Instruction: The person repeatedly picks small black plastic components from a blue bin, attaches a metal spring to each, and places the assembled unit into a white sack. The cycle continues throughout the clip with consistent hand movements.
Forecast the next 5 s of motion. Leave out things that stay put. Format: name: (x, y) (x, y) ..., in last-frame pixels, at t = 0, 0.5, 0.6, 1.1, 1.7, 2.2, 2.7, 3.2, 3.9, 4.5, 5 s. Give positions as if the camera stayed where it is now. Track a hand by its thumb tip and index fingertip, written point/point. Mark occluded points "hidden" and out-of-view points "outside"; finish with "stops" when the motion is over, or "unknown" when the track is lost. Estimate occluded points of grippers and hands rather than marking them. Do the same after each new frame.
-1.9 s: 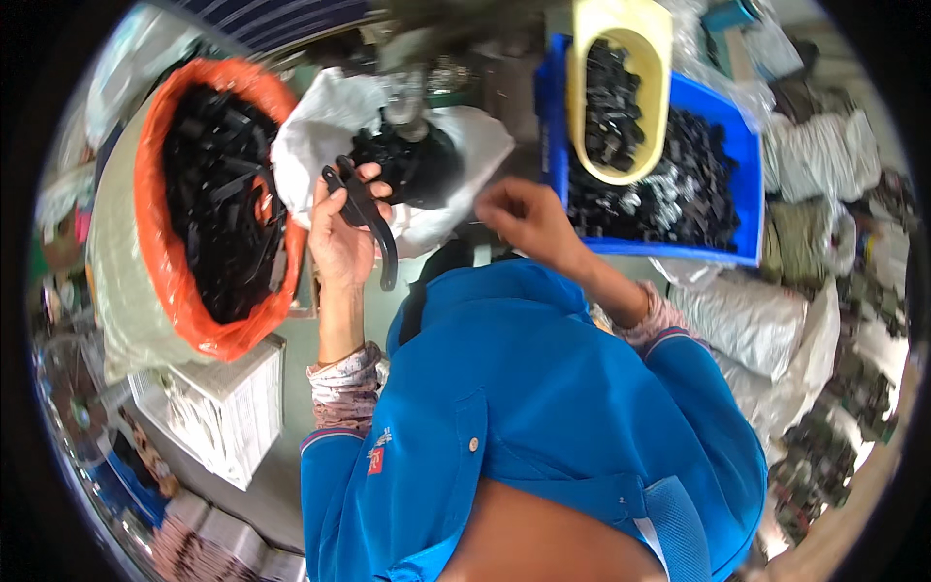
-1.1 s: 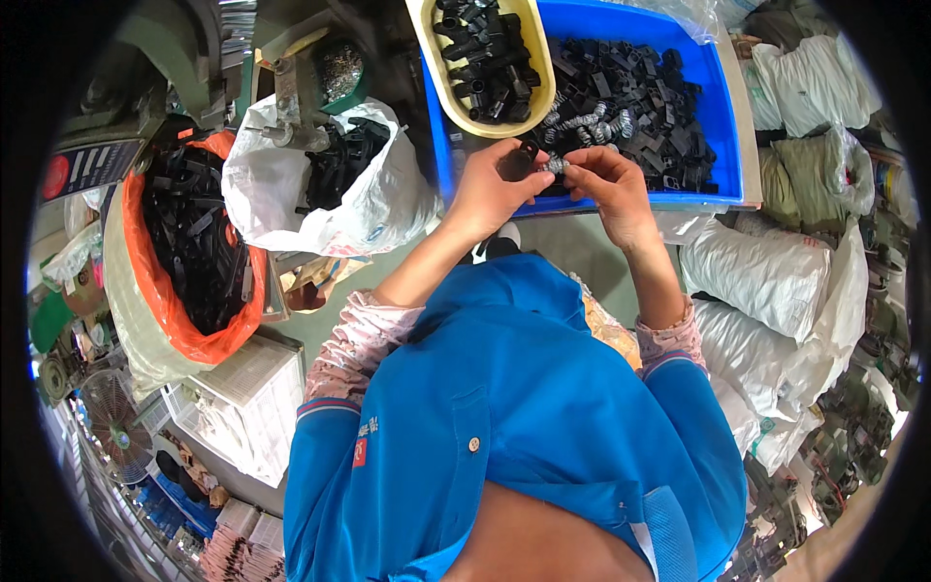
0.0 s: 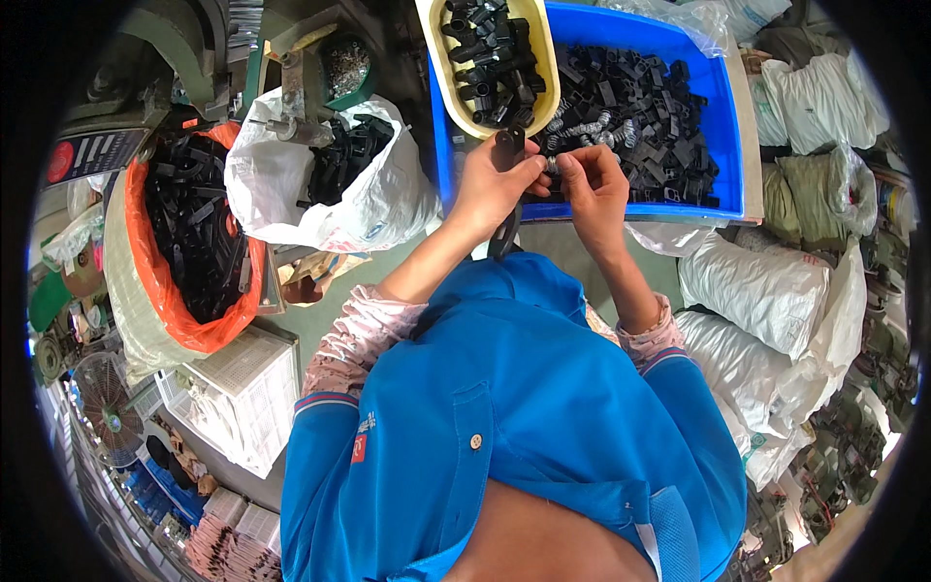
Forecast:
curved black plastic handle: (508, 182) (506, 190) (504, 190) (506, 177) (473, 187) (452, 142) (414, 163) (410, 169) (402, 176) (413, 195) (425, 212)
metal coil spring: (553, 166) (539, 167) (550, 159) (552, 164) (526, 149) (500, 135) (454, 147) (448, 148) (441, 161) (445, 162) (449, 172)
small black plastic slider: hidden hidden hidden hidden hidden (530, 137) (478, 147) (471, 143) (461, 152) (463, 155) (466, 162)
left hand: (543, 160)/(538, 154) (533, 153)/(533, 154) (537, 160)/(536, 152) (542, 165)/(537, 162) (492, 155)/(490, 144) (493, 144)/(488, 128) (452, 157)/(443, 146) (444, 158)/(432, 148) (440, 164)/(430, 157) (437, 164)/(438, 163) (437, 167)/(447, 170)
right hand: (562, 155)/(567, 163) (550, 167)/(558, 159) (557, 160)/(560, 152) (562, 140)/(565, 147) (610, 89)/(621, 82) (531, 154)/(530, 136) (493, 143)/(480, 127) (492, 137)/(477, 131) (479, 147)/(470, 136) (479, 144)/(467, 137) (481, 151)/(468, 143)

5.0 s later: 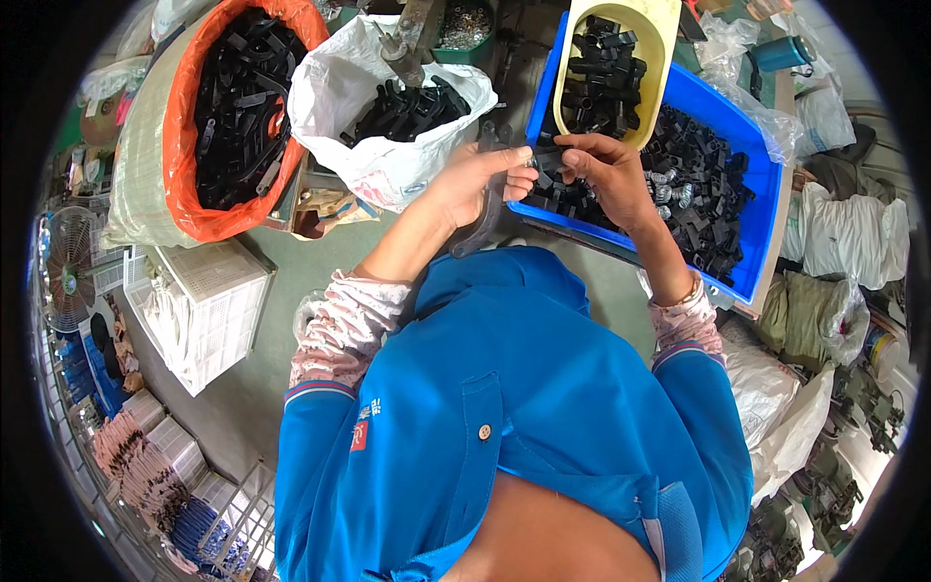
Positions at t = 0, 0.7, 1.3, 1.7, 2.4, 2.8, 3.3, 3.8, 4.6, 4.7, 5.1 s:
curved black plastic handle: (492, 186) (506, 208) (517, 218) (527, 183) (492, 160) (457, 127) (429, 104) (405, 100) (393, 91) (390, 91) (381, 84)
small black plastic slider: (550, 159) (571, 152) (558, 177) (553, 168) hidden hidden hidden hidden hidden hidden hidden
black plastic hinge piece: hidden hidden hidden hidden hidden (606, 84) (501, 81) (459, 66) (440, 67) (438, 65) (412, 59)
left hand: (524, 151)/(527, 158) (535, 201)/(542, 180) (540, 199)/(551, 186) (545, 192)/(526, 166) (506, 165)/(483, 167) (473, 140)/(450, 140) (439, 119)/(419, 121) (416, 113)/(395, 116) (402, 104)/(383, 101) (398, 104)/(380, 101) (386, 98)/(377, 85)
right hand: (569, 155)/(557, 143) (590, 136)/(577, 136) (569, 162)/(567, 155) (564, 175)/(558, 175) (580, 82)/(581, 80) (598, 94)/(597, 76) (514, 55)/(489, 59) (470, 43)/(464, 37) (450, 38)/(450, 54) (449, 37)/(449, 55) (419, 35)/(426, 47)

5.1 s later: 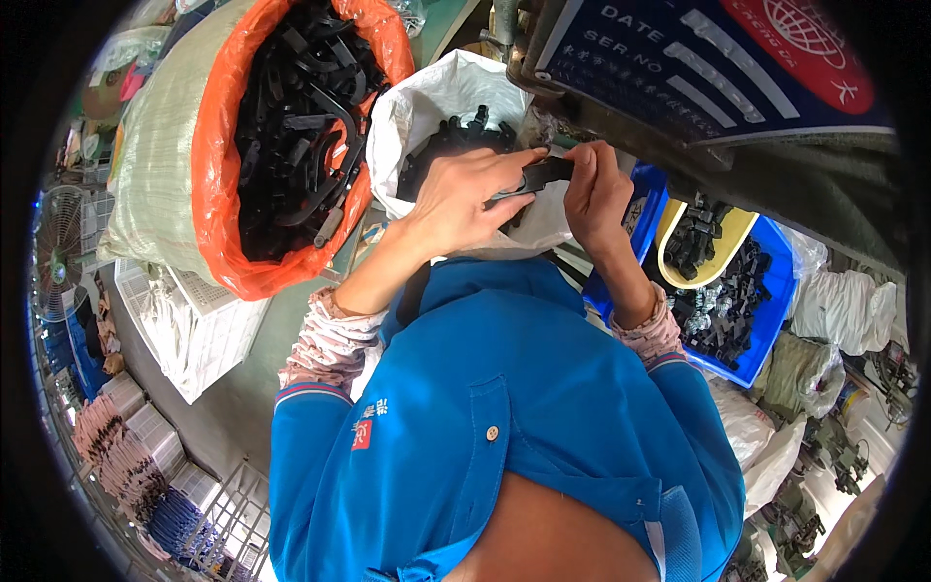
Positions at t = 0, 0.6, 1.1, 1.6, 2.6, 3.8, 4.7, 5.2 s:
curved black plastic handle: (516, 183) (518, 159) (527, 131) (511, 141) (521, 139) hidden hidden hidden
black plastic hinge piece: (560, 169) (551, 160) (558, 133) (574, 134) (566, 137) hidden hidden hidden
curved black plastic handle: hidden hidden hidden hidden hidden (287, 146) (538, 260) (630, 290)
left hand: (519, 201)/(513, 184) (500, 179)/(498, 159) (504, 150)/(503, 133) (498, 158)/(497, 136) (503, 157)/(500, 139) (277, 185)/(278, 167) (552, 291)/(556, 264) (634, 312)/(643, 288)
right hand: (580, 149)/(572, 154) (573, 144)/(559, 148) (584, 127)/(570, 112) (585, 114)/(575, 119) (576, 102)/(584, 89) (579, 126)/(565, 121) (678, 286)/(676, 279) (643, 307)/(648, 290)

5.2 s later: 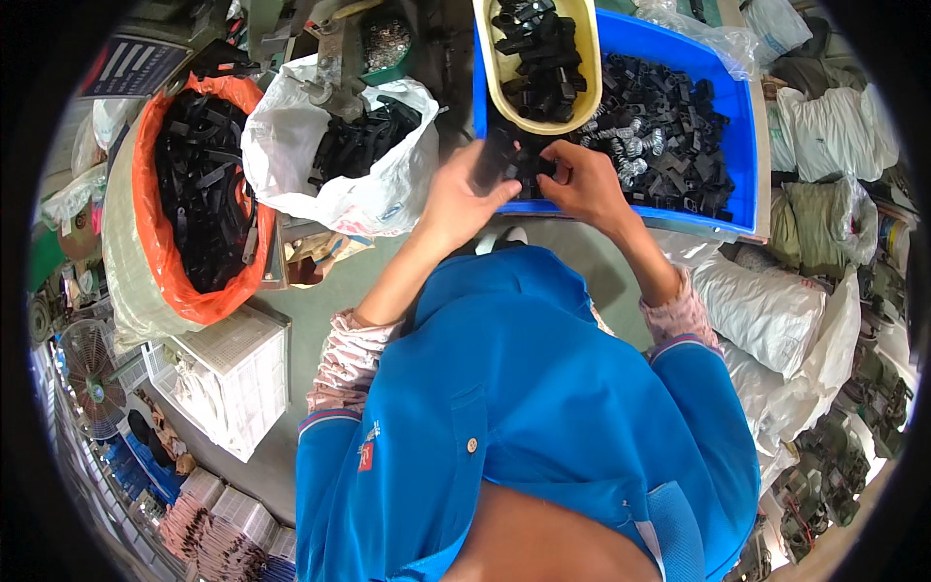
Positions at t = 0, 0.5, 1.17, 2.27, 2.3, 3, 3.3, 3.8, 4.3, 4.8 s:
curved black plastic handle: (492, 163) (460, 174) (494, 156) (455, 143) (456, 141) (454, 140) (480, 177) (500, 203) (505, 187) (492, 179)
metal coil spring: hidden hidden (586, 164) (497, 141) (498, 141) (505, 138) (527, 129) (527, 166) hidden hidden
small black plastic slider: hidden hidden hidden (519, 144) (520, 143) (531, 133) (551, 118) (543, 144) (537, 159) (519, 160)
left hand: (512, 183)/(508, 154) (495, 200)/(491, 172) (524, 185)/(518, 155) (493, 148)/(489, 137) (494, 147)/(491, 139) (472, 142)/(471, 131) (491, 177)/(498, 149) (518, 196)/(525, 165) (521, 194)/(522, 164) (503, 195)/(480, 192)
right hand: (543, 180)/(543, 161) (578, 166)/(572, 160) (587, 162)/(583, 159) (543, 154)/(535, 133) (544, 153)/(536, 132) (560, 131)/(552, 120) (579, 111)/(569, 101) (562, 135)/(553, 123) (556, 158)/(553, 149) (540, 169)/(526, 158)

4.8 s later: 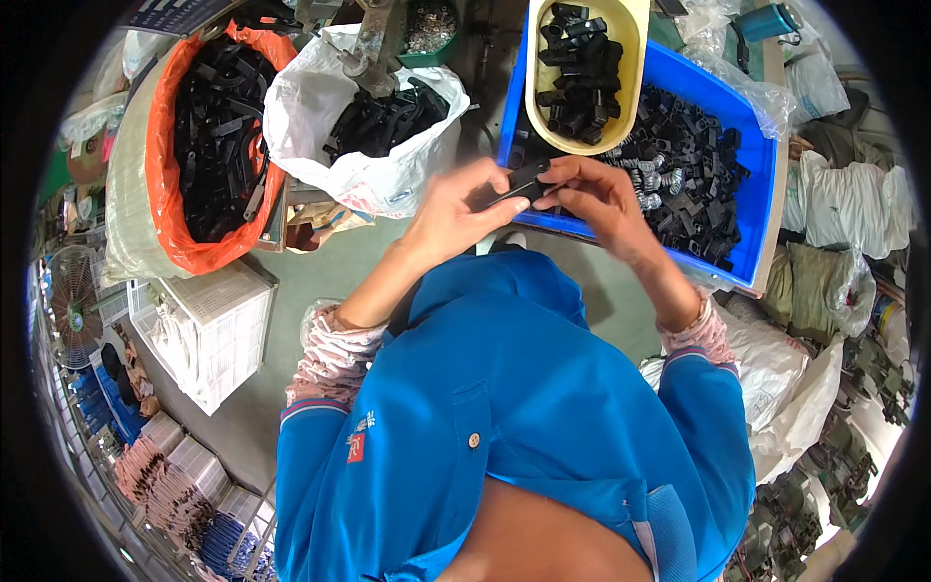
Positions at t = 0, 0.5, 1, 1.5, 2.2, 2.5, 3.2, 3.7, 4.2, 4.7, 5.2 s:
curved black plastic handle: (509, 186) (451, 141) (393, 112) (348, 106) (345, 66) (335, 70) (347, 57) hidden hidden hidden hidden
black plastic hinge piece: hidden (584, 89) (449, 81) (398, 75) (390, 49) (400, 52) (371, 30) hidden hidden hidden hidden
curved black plastic handle: hidden hidden hidden hidden hidden hidden (210, 159) (247, 148) (240, 162) (286, 148) (532, 176)
left hand: (517, 204)/(495, 196) (460, 164)/(439, 163) (400, 132)/(380, 131) (354, 121)/(336, 119) (337, 79)/(346, 51) (329, 85)/(328, 74) (341, 93)/(332, 79) (264, 175)/(251, 165) (246, 178)/(238, 165) (306, 165)/(269, 120) (553, 180)/(547, 168)
right hand: (559, 186)/(547, 172) (579, 96)/(586, 85) (465, 92)/(457, 70) (409, 87)/(398, 65) (386, 63)/(382, 40) (440, 52)/(429, 40) (466, 33)/(467, 29) (449, 32)/(448, 28) (380, 38)/(380, 48) (594, 182)/(598, 177) (628, 203)/(635, 189)

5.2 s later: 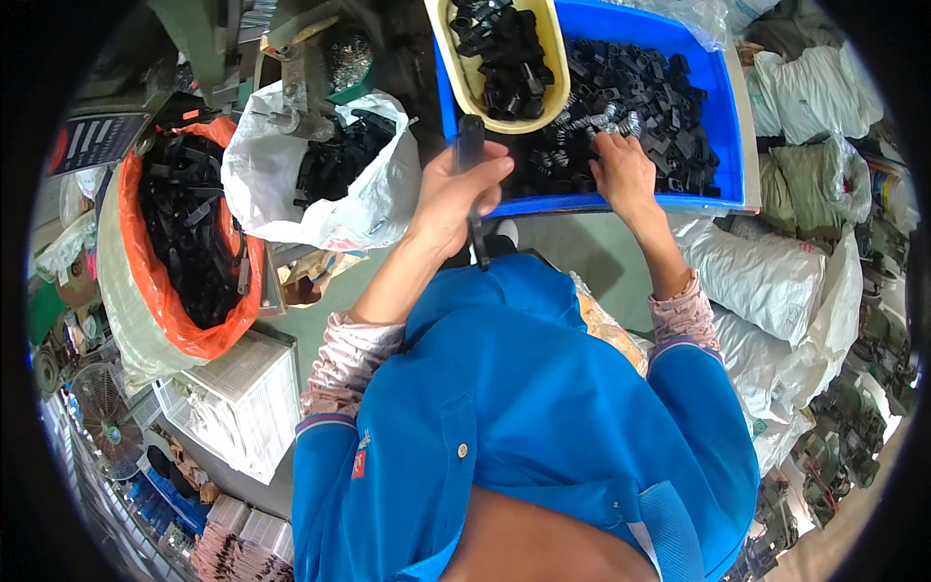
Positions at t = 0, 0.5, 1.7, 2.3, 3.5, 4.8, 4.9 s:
curved black plastic handle: (471, 175) (525, 176) (582, 142) (585, 144) (456, 188) (380, 181) (378, 181)
metal coil spring: hidden (605, 157) (604, 148) (590, 146) (505, 155) (448, 147) (448, 140)
left hand: (505, 167)/(497, 157) (545, 161)/(539, 156) (596, 153)/(585, 134) (594, 154)/(585, 142) (516, 183)/(498, 154) (437, 156)/(435, 147) (438, 157)/(433, 144)
right hand: (594, 162)/(596, 146) (598, 163)/(588, 144) (623, 149)/(612, 142) (603, 145)/(590, 145) (528, 162)/(520, 150) (492, 136)/(479, 121) (495, 128)/(483, 116)

